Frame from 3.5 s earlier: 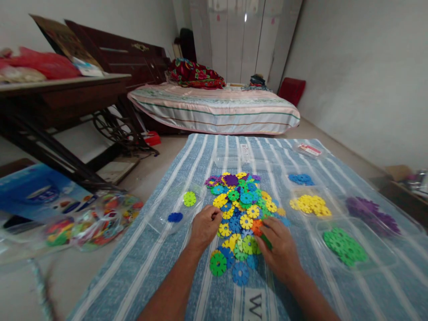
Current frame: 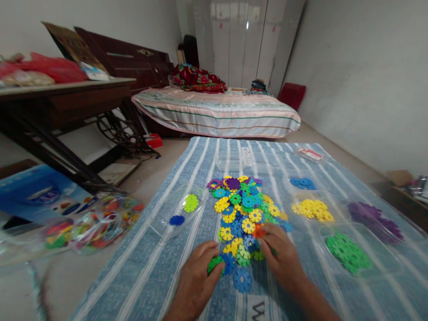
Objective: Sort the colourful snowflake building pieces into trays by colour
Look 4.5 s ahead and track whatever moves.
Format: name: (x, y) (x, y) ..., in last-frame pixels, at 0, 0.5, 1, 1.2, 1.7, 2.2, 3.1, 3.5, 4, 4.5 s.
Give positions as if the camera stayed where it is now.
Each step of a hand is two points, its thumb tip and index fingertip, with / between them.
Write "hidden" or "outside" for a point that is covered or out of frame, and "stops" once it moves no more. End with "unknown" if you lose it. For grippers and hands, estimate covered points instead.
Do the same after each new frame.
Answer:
small turquoise snowflake piece: hidden (271, 188) (270, 163) stops
lime snowflake piece: hidden hidden hidden hidden hidden (248, 254) (190, 207) stops
left hand: (219, 263)/(221, 257) (216, 256)/(217, 261) (217, 256)/(221, 259) (218, 259)/(222, 255) (219, 257)/(223, 255) (219, 255)/(222, 255) (192, 211)/(192, 208) (188, 203)/(190, 198) (222, 239)/(223, 241) (223, 250)/(223, 250)
right hand: (263, 241)/(257, 239) (261, 181)/(262, 190) (256, 175)/(256, 181) (249, 227)/(246, 227) (253, 260)/(243, 245) (254, 256)/(251, 258) (276, 261)/(271, 258) (253, 278)/(251, 268) (250, 274)/(246, 267) (275, 240)/(270, 240)

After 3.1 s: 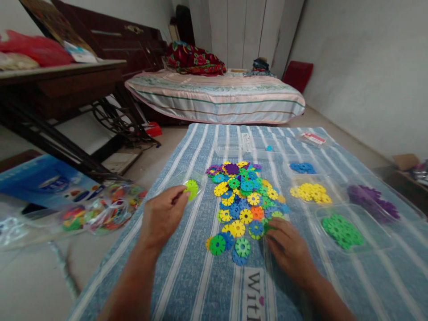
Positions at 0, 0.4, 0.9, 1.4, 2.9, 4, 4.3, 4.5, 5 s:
green snowflake piece: (217, 245) (217, 245) (217, 245) (217, 245) (230, 252) hidden hidden hidden hidden
blue snowflake piece: hidden hidden hidden hidden (223, 242) (225, 236) (226, 234) (226, 232) (265, 203)
left hand: (188, 195)/(189, 192) (186, 188)/(188, 184) (219, 220)/(220, 222) (221, 230)/(221, 230) (216, 232)/(218, 232) (220, 239)/(220, 242) (222, 239)/(225, 244) (223, 240)/(226, 245) (220, 239)/(222, 232)
right hand: (270, 239)/(265, 237) (248, 254)/(247, 245) (245, 250)/(242, 244) (270, 221)/(265, 220) (238, 251)/(232, 250) (233, 241)/(228, 238) (231, 242)/(226, 240) (230, 242)/(224, 240) (266, 201)/(263, 203)

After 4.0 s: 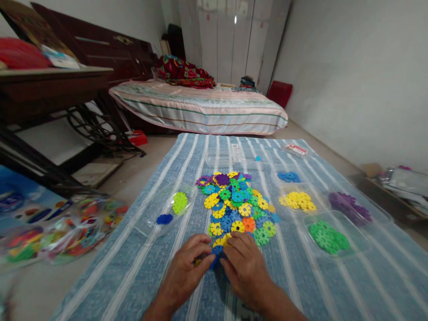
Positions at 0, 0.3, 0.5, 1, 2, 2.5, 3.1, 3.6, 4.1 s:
blue snowflake piece: (217, 252) (219, 251) (218, 249) (258, 214) (292, 177) hidden hidden hidden hidden
blue snowflake piece: hidden hidden hidden (218, 249) (218, 249) (218, 247) (246, 229) (266, 215) (289, 179)
left hand: (212, 256)/(212, 260) (215, 257)/(218, 261) (216, 257)/(219, 263) (213, 256)/(215, 249) (214, 259)/(218, 247) (213, 257)/(217, 246) (214, 258)/(218, 249) (214, 254)/(219, 252) (205, 244)/(207, 245)
right hand: (226, 258)/(221, 255) (225, 259)/(218, 257) (223, 259)/(217, 257) (258, 212)/(255, 214) (223, 254)/(221, 242) (225, 252)/(220, 243) (239, 229)/(240, 233) (261, 212)/(259, 212) (235, 285)/(230, 267)

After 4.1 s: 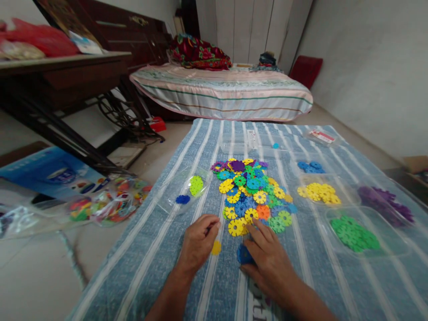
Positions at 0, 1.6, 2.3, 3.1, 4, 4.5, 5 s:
small yellow snowflake piece: (216, 247) (219, 243) (316, 174) hidden hidden hidden hidden
lime snowflake piece: hidden hidden hidden hidden (276, 214) (221, 175) (195, 182)
left hand: (218, 224)/(221, 225) (223, 242)/(218, 252) (307, 172)/(316, 173) (224, 179)/(224, 179) (271, 216)/(273, 210) (217, 176)/(220, 174) (189, 174)/(190, 171)
right hand: (246, 263)/(242, 247) (276, 211)/(271, 210) (283, 204)/(280, 202) (285, 210)/(280, 205) (283, 210)/(285, 216) (285, 207)/(283, 208) (267, 223)/(268, 218)

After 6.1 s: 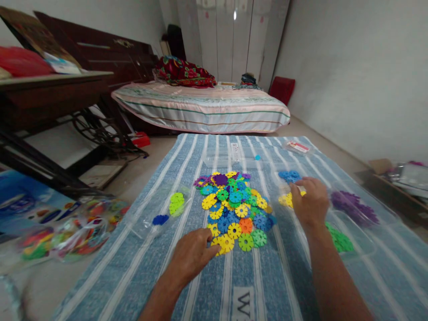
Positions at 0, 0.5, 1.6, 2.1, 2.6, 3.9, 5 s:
blue snowflake piece: (299, 188) (303, 199) (297, 166) (293, 175) hidden hidden hidden
yellow snowflake piece: (218, 245) (219, 246) (219, 244) (226, 240) (291, 201) (296, 199) hidden
yellow snowflake piece: (234, 231) (234, 231) (234, 231) (234, 231) (234, 231) (239, 231) (229, 244)
left hand: (216, 248)/(210, 250) (218, 250)/(213, 251) (220, 245)/(213, 250) (224, 248)/(224, 250) (222, 239)/(222, 241) (227, 248)/(226, 245) (223, 249)/(227, 242)
right hand: (294, 185)/(294, 187) (265, 221)/(260, 223) (302, 171)/(305, 166) (233, 248)/(233, 253) (293, 204)/(289, 205) (246, 229)/(245, 234) (230, 249)/(233, 244)

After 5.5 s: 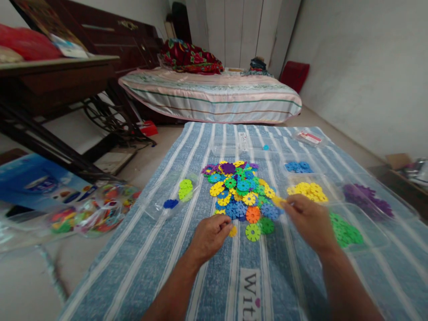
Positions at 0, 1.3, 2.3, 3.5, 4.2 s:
lime snowflake piece: (253, 232) (231, 222) (186, 188) stops
green snowflake piece: (266, 226) (257, 226) (263, 225) (261, 226) (289, 216)
left hand: (230, 226)/(231, 229) (225, 222)/(226, 228) (224, 212)/(223, 217) (232, 233)/(229, 236) (231, 231)/(229, 235)
right hand: (285, 204)/(286, 208) (252, 227)/(250, 230) (266, 232)/(263, 221) (261, 232)/(262, 225) (298, 220)/(298, 220)

